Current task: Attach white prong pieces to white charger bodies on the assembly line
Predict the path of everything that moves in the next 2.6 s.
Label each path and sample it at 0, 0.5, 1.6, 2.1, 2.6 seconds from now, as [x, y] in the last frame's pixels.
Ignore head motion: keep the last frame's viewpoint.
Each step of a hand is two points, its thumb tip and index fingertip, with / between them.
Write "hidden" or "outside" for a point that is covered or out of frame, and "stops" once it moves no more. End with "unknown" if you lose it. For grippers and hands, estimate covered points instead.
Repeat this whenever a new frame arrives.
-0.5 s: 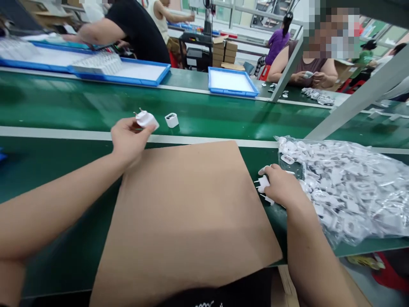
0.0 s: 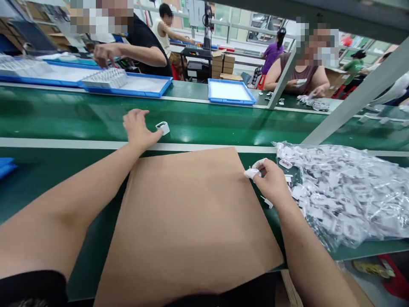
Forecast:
white charger body: [147, 132] [138, 131] hidden hidden hidden
white prong piece: [140, 127] [131, 125] hidden hidden hidden
white charger body: [162, 129] [202, 158] [226, 190] stops
white prong piece: [252, 173] [239, 174] [229, 185] [228, 187] [228, 183]
left hand: [162, 130]/[147, 113] [207, 165]/[200, 152] [229, 195]/[231, 188] stops
right hand: [250, 173]/[254, 171] [242, 177]/[240, 171] [237, 186]/[227, 180] [237, 187]/[227, 186] [229, 187]/[228, 168]

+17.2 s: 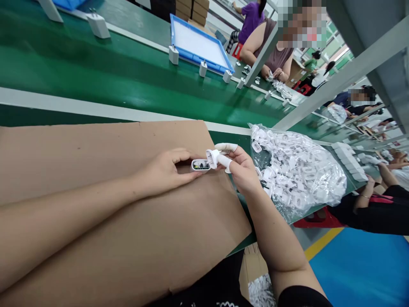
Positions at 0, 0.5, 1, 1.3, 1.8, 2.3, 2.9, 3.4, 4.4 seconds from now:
white charger body: [201, 165] [195, 167] [195, 167] [191, 167] [191, 168] [190, 169] [194, 167] [198, 158] [198, 161]
white prong piece: [212, 158] [205, 162] [208, 160] [200, 163] [199, 164] [200, 165] [204, 156] hidden hidden
left hand: [204, 173]/[207, 162] [204, 173]/[205, 166] [203, 173]/[204, 165] [201, 173]/[204, 166] [201, 173]/[203, 169] [201, 174]/[203, 169] [205, 168]/[202, 165] [197, 146]/[205, 153] [197, 147]/[210, 165]
right hand: [218, 156]/[218, 147] [211, 164]/[204, 151] [207, 158]/[211, 147] [206, 165]/[198, 154] [209, 166]/[194, 157] [213, 168]/[196, 163] [208, 159]/[213, 135] [215, 160]/[213, 146] [215, 159]/[214, 154]

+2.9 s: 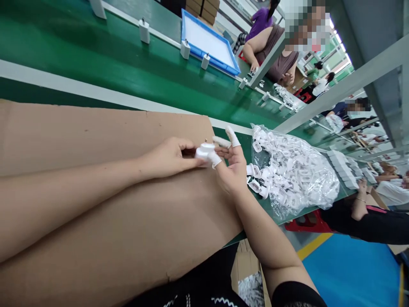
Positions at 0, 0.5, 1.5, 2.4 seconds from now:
white charger body: [203, 154] [207, 148] [205, 150] [170, 88]
white prong piece: [208, 148] hidden hidden [162, 79]
left hand: [209, 159]/[206, 157] [203, 138]/[210, 145] [203, 140]/[214, 157] [175, 97]/[165, 87]
right hand: [212, 151]/[219, 129] [220, 151]/[218, 139] [220, 151]/[219, 146] [200, 165]/[195, 161]

